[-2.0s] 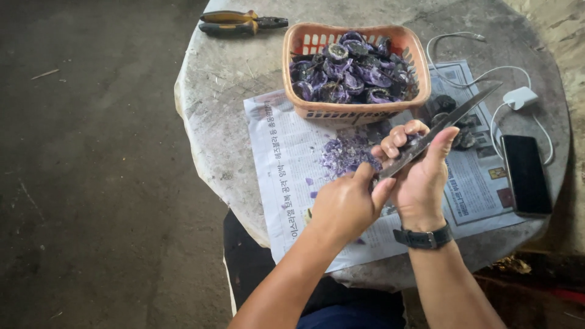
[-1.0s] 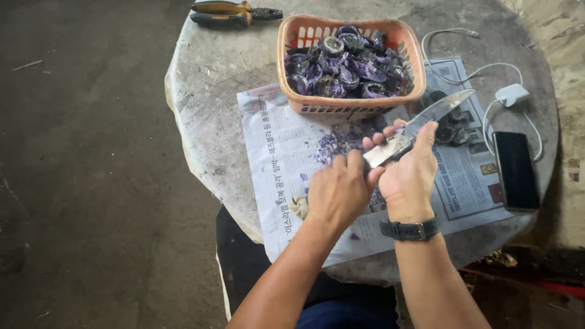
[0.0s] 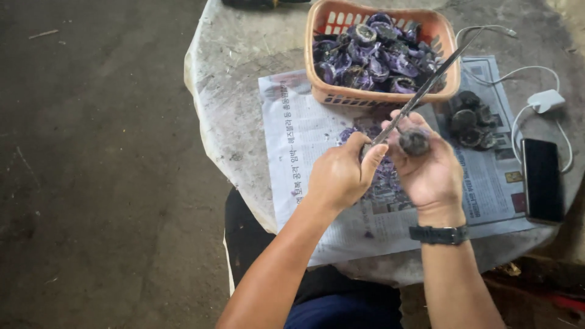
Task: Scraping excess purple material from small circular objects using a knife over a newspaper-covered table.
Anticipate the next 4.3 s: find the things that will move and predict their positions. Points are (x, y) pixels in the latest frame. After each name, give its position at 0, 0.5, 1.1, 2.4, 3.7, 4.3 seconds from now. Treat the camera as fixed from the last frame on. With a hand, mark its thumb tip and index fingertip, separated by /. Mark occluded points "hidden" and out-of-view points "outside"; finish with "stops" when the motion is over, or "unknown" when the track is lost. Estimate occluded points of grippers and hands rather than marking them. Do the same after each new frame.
long kitchen knife: (409, 106) (407, 101) (414, 108) (414, 108) (371, 98) (357, 96)
small dark round cap with purple residue: (414, 142) (411, 149) (419, 154) hidden hidden hidden
left hand: (383, 150)/(369, 150) (384, 148)/(369, 145) (388, 156)/(372, 152) (386, 156)/(371, 149) (358, 147)/(355, 142) (350, 147)/(347, 139)
right hand: (427, 131)/(412, 117) (416, 144)/(413, 131) (411, 142)/(405, 144) (453, 141)/(435, 134) (386, 17)/(379, 14) (388, 54)/(381, 36)

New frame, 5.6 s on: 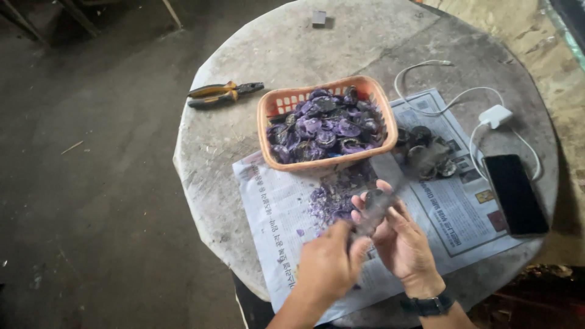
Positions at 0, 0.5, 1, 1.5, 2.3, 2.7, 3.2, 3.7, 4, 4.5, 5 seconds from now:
long kitchen knife: (384, 201) (358, 192) (379, 199) (388, 198) (384, 180) (351, 169) (373, 191) (360, 180) (326, 168) (302, 159) (293, 162)
small dark round cap with purple residue: (377, 200) (374, 201) (370, 202) (368, 201) (370, 200) (372, 203) (378, 199) (371, 201) (420, 149) hidden hidden
left hand: (366, 240)/(353, 233) (347, 233)/(336, 225) (359, 245)/(352, 228) (366, 242)/(355, 227) (362, 219)/(342, 215) (338, 214)/(325, 210) (357, 227)/(344, 222) (348, 216)/(331, 213) (312, 215)/(304, 207) (295, 211)/(291, 200) (291, 210)/(288, 199)
right hand: (386, 211)/(379, 185) (386, 208)/(377, 184) (388, 193)/(358, 178) (408, 196)/(358, 185) (386, 180)/(365, 177) (374, 205)/(362, 181) (377, 209)/(369, 178) (370, 207)/(362, 181) (422, 152)/(420, 131) (342, 129)/(354, 119) (348, 156)/(343, 151)

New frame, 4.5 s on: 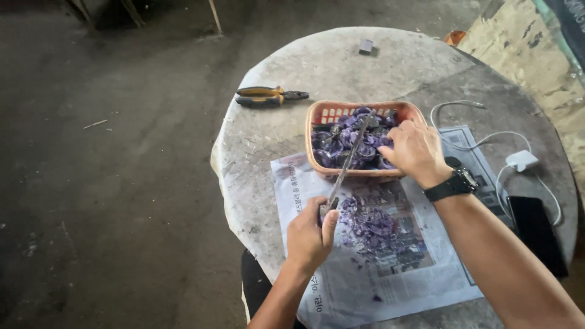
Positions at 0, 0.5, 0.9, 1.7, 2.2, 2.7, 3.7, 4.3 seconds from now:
long kitchen knife: (347, 164) (338, 166) (341, 162) (424, 212) (424, 207) (394, 204) (423, 210) (410, 200)
small dark round cap with purple residue: hidden hidden hidden (406, 208) (405, 213) (401, 216) stops
left hand: (336, 211)/(328, 202) (331, 210)/(326, 200) (334, 209)/(327, 199) (394, 248)/(379, 231) (394, 243)/(378, 222) (386, 232)/(371, 229) (394, 243)/(376, 225) (390, 235)/(370, 230)
right hand: (379, 146)/(391, 140) (392, 169)/(385, 164) (403, 148)/(403, 134) (429, 207)/(398, 185) (428, 210)/(398, 204) (419, 209)/(392, 197) (422, 209)/(391, 195) (419, 213)/(392, 194)

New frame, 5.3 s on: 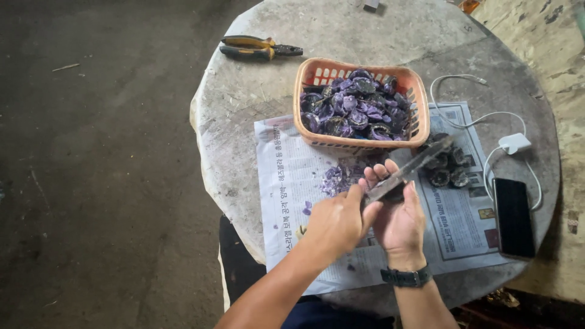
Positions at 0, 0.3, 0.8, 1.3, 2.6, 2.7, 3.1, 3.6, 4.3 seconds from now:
long kitchen knife: (402, 175) (404, 169) (415, 183) (428, 183) (415, 177) (413, 175) (396, 157) (410, 173) (424, 178)
left hand: (379, 205)/(360, 195) (379, 203)/(358, 197) (381, 219)/(365, 208) (393, 219)/(373, 206) (382, 207)/(362, 196) (380, 204)/(360, 194) (372, 191)/(354, 188) (381, 206)/(359, 203) (385, 206)/(369, 180)
right hand: (413, 183)/(388, 163) (412, 183)/(388, 163) (404, 180)/(398, 169) (415, 176)/(385, 162) (441, 172)/(401, 168) (438, 168)/(398, 164) (413, 175)/(388, 162) (434, 174)/(396, 159) (446, 177)/(404, 174)

